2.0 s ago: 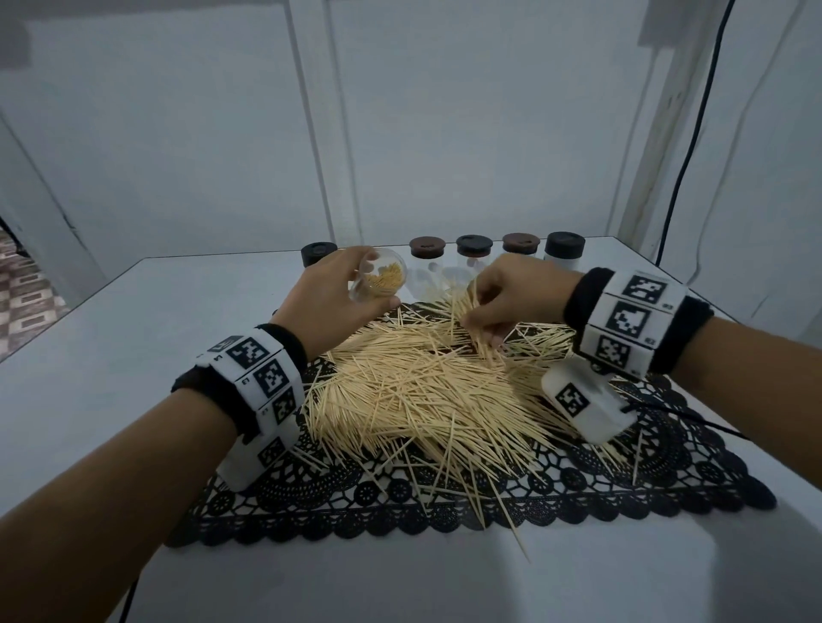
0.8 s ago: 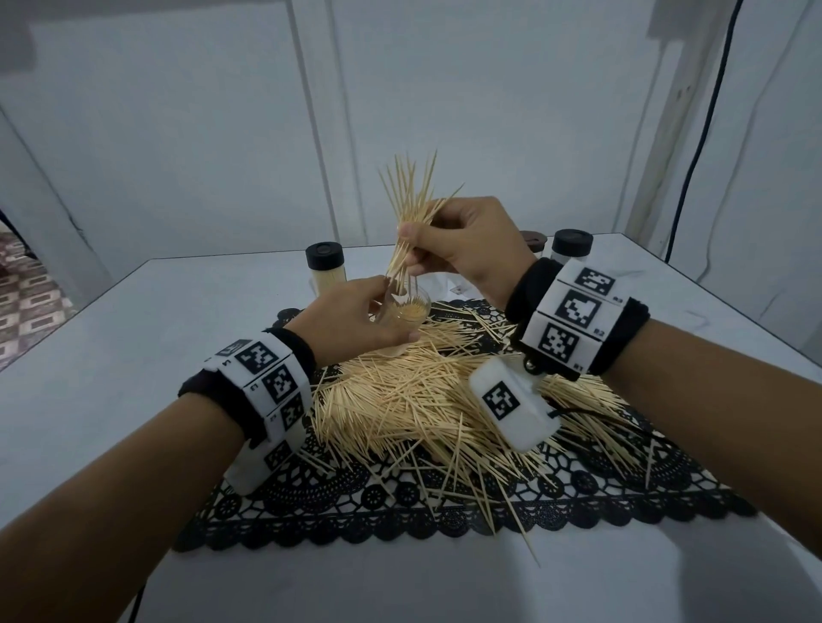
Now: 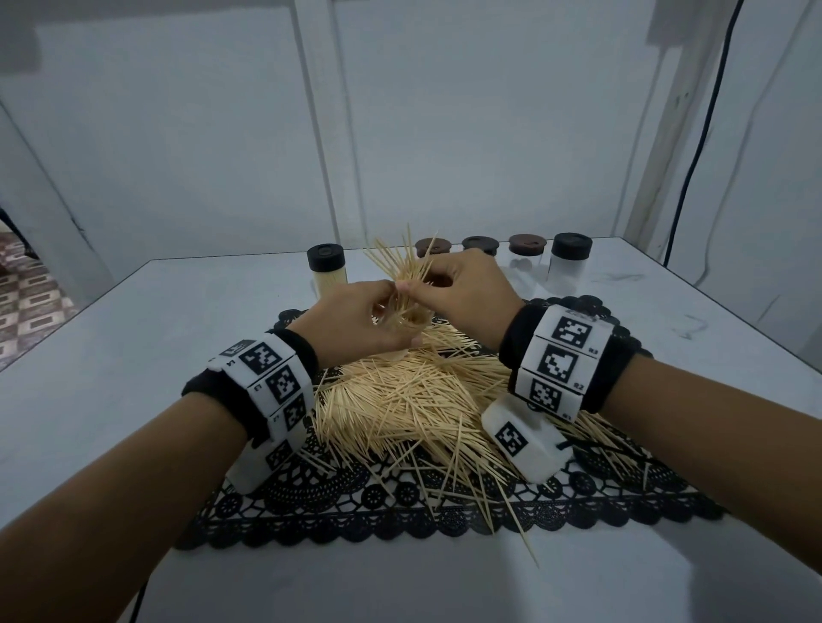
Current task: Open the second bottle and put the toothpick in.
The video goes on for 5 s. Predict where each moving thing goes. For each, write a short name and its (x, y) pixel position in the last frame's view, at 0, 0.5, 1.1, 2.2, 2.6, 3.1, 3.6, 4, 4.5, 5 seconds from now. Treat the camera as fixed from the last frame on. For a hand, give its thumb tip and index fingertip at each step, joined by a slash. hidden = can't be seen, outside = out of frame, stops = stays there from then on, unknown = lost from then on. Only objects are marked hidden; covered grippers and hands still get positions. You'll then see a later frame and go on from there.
clear plastic toothpick bottle: (402, 321) (403, 329) (398, 332) (399, 321) (398, 321) (400, 318) (401, 312) (405, 313) (401, 316) (397, 306)
bunch of wooden toothpicks: (406, 272) (403, 292) (400, 298) (396, 295) (402, 293) (402, 293) (399, 292) (403, 300) (408, 287) (399, 293)
left hand: (424, 336)/(402, 311) (434, 343)/(396, 330) (427, 337)/(407, 315) (424, 327)/(415, 310) (422, 321)/(412, 309) (424, 326)/(414, 304) (421, 317)/(406, 303) (406, 331)/(412, 314) (425, 328)/(419, 302) (418, 310)/(417, 281)
right hand: (399, 278)/(400, 287) (395, 303)/(410, 307) (394, 297)/(401, 296) (408, 282)/(410, 302) (418, 302)/(409, 281) (420, 273)/(406, 262) (410, 302)/(402, 266) (386, 314)/(393, 295) (402, 277)/(395, 253) (414, 280)/(389, 263)

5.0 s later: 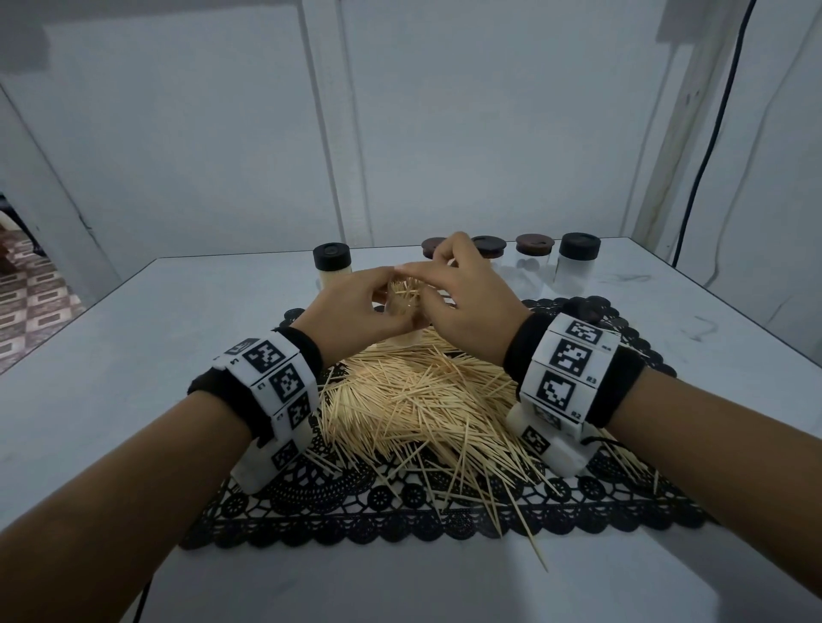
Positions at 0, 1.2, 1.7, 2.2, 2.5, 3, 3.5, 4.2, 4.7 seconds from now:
clear plastic toothpick bottle: (403, 306) (402, 299) (403, 311) (403, 303) (403, 294) (401, 288) (395, 275) (399, 275) (402, 279)
bunch of wooden toothpicks: (406, 293) (404, 290) (407, 302) (403, 292) (400, 291) (402, 285) (397, 275) (400, 271) (403, 282)
left hand: (425, 310)/(424, 281) (424, 316)/(409, 281) (428, 326)/(418, 294) (427, 310)/(421, 278) (417, 301)/(414, 274) (424, 305)/(411, 266) (416, 299)/(404, 251) stops
right hand: (421, 280)/(396, 262) (420, 280)/(419, 283) (423, 287)/(405, 278) (422, 276)/(401, 264) (418, 289)/(388, 275) (430, 282)/(397, 266) (433, 285)/(403, 257) (429, 291)/(393, 290) (442, 275)/(407, 269)

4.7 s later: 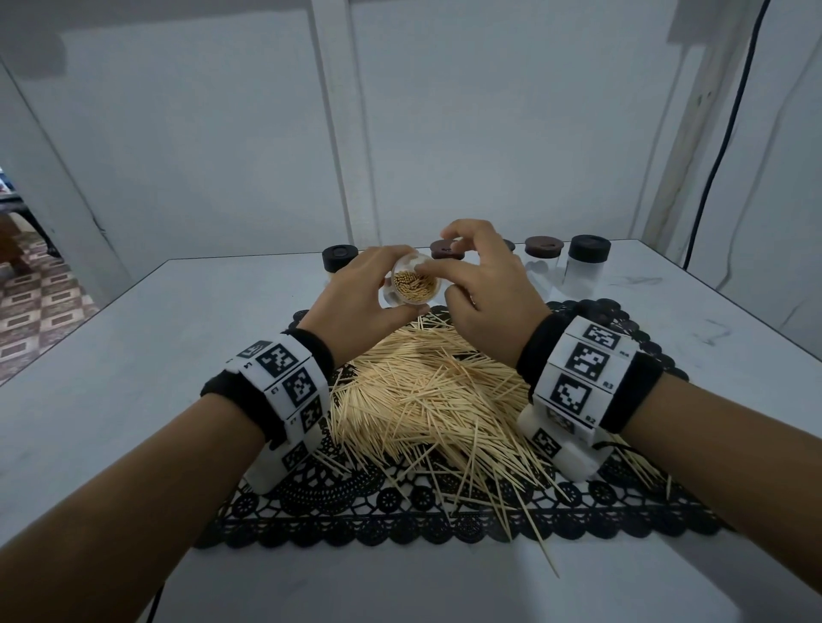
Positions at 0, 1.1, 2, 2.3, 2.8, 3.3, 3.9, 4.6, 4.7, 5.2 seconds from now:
clear plastic toothpick bottle: (411, 281) (411, 286) (411, 288) (411, 289) (407, 289) (412, 318) (413, 327) stops
bunch of wooden toothpicks: hidden hidden hidden (483, 361) (488, 322) (475, 297) (438, 235) (423, 300) stops
left hand: (429, 305)/(418, 254) (429, 310)/(416, 265) (429, 313)/(418, 267) (427, 314)/(414, 266) (427, 312)/(408, 267) (430, 327)/(412, 289) (435, 333)/(418, 299) (442, 346)/(424, 317) (440, 342)/(426, 324) (441, 342)/(402, 326)
right hand: (451, 277)/(416, 272) (487, 293)/(493, 308) (485, 371)/(500, 375) (480, 368)/(497, 364) (483, 333)/(512, 321) (469, 313)/(495, 315) (425, 241)/(423, 242) (415, 293)/(422, 301) (419, 287)/(423, 287) (441, 281)/(421, 274)

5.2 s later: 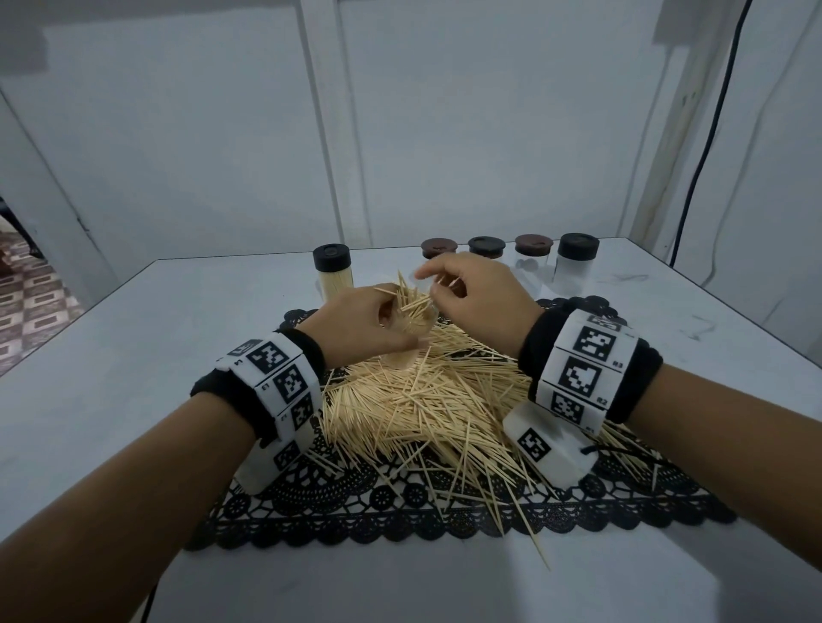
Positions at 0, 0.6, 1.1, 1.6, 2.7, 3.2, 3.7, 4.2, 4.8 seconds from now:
clear plastic toothpick bottle: (406, 329) (405, 324) (403, 321) (404, 314) (406, 305) (401, 309) (406, 306) (402, 297) (401, 299)
bunch of wooden toothpicks: (411, 302) (406, 298) (403, 301) (404, 293) (405, 287) (410, 289) (410, 296) (404, 282) (400, 289)
left hand: (433, 340)/(394, 324) (432, 331)/(405, 313) (433, 332)/(407, 319) (430, 322)/(411, 309) (424, 323)/(419, 312) (427, 327)/(430, 299) (430, 323)/(431, 269) (421, 300)/(406, 256) (419, 299)/(408, 264)
right hand: (433, 279)/(413, 273) (417, 288)/(412, 284) (419, 284)/(406, 282) (413, 283)/(406, 286) (415, 299)/(397, 277) (401, 283)/(404, 286) (416, 266)/(415, 267) (429, 272)/(408, 258) (427, 284)/(399, 275)

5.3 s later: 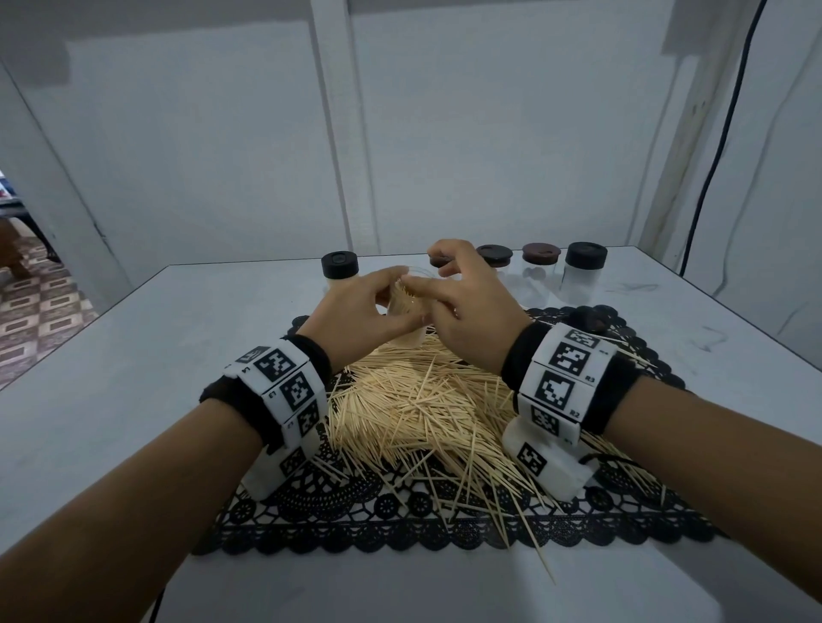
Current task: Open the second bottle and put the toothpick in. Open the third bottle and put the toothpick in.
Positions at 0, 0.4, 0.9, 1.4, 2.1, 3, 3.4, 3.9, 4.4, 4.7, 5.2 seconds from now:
clear plastic toothpick bottle: (407, 308) (405, 288) (408, 298) (412, 306) (412, 308) (407, 312) (412, 315) (423, 308) (433, 309) (431, 290) (406, 273)
dark round bottle lid: (584, 319) (584, 319) (584, 319) (584, 319) (551, 308) (410, 285) (422, 288) (420, 259) (431, 263) (428, 245) (408, 240)
left hand: (427, 312)/(418, 277) (427, 309)/(413, 266) (429, 310)/(417, 272) (428, 327)/(414, 283) (429, 328)/(415, 284) (434, 327)/(422, 274) (431, 326)/(422, 285) (438, 295)/(432, 259) (425, 253)/(438, 279) (451, 283)/(446, 225) (417, 267)/(393, 239)
right hand: (433, 296)/(399, 282) (441, 286)/(405, 273) (430, 291)/(402, 283) (536, 266)/(531, 271) (556, 325)/(526, 300) (395, 314)/(403, 269) (413, 304)/(411, 264) (422, 255)/(420, 286) (431, 252)/(430, 279) (440, 225)/(439, 275) (432, 242)/(436, 227)

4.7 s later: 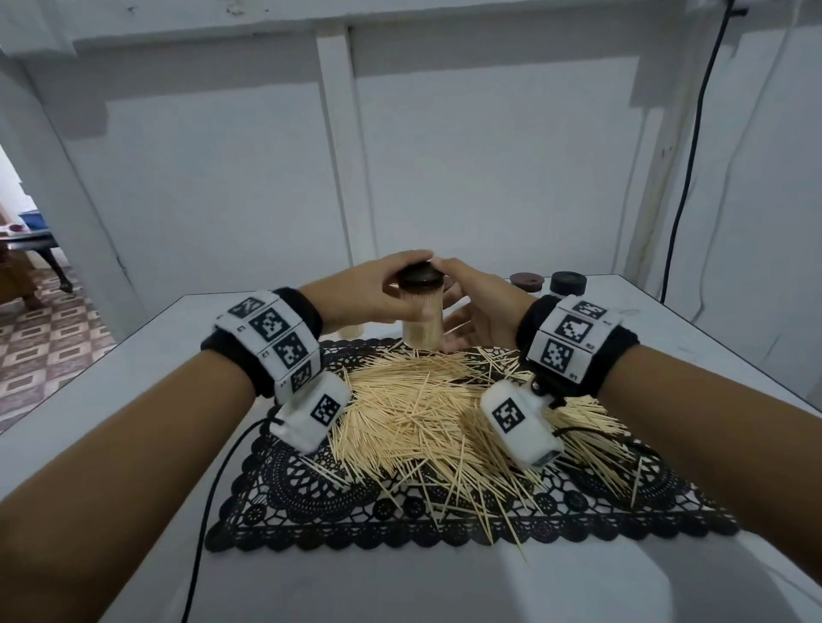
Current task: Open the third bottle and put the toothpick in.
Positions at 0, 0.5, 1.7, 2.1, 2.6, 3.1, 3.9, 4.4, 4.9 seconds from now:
clear plastic toothpick bottle: (421, 315) (403, 301) (404, 308) stops
dark round bottle lid: (419, 276) (405, 272) (403, 286) stops
clear plastic toothpick bottle: hidden hidden (436, 281) (437, 281) (425, 290) (378, 296) (397, 337) stops
brown round bottle lid: hidden hidden (443, 246) (447, 251) (574, 320) (581, 335) hidden hidden (569, 347)
left hand: (440, 308)/(436, 259) (414, 295)/(392, 270) (433, 300)/(409, 246) (461, 295)/(438, 284) (455, 308)/(430, 291) (408, 315)/(392, 295) (423, 365)/(410, 332) (421, 369)/(410, 332) (412, 361)/(403, 330)
right hand: (431, 259)/(430, 302) (426, 273)/(430, 259) (420, 243)/(437, 248) (439, 219)/(456, 259) (550, 314)/(574, 308) (586, 345)/(594, 338) (523, 356)/(525, 350) (477, 406)/(482, 382) (424, 458)/(460, 426)

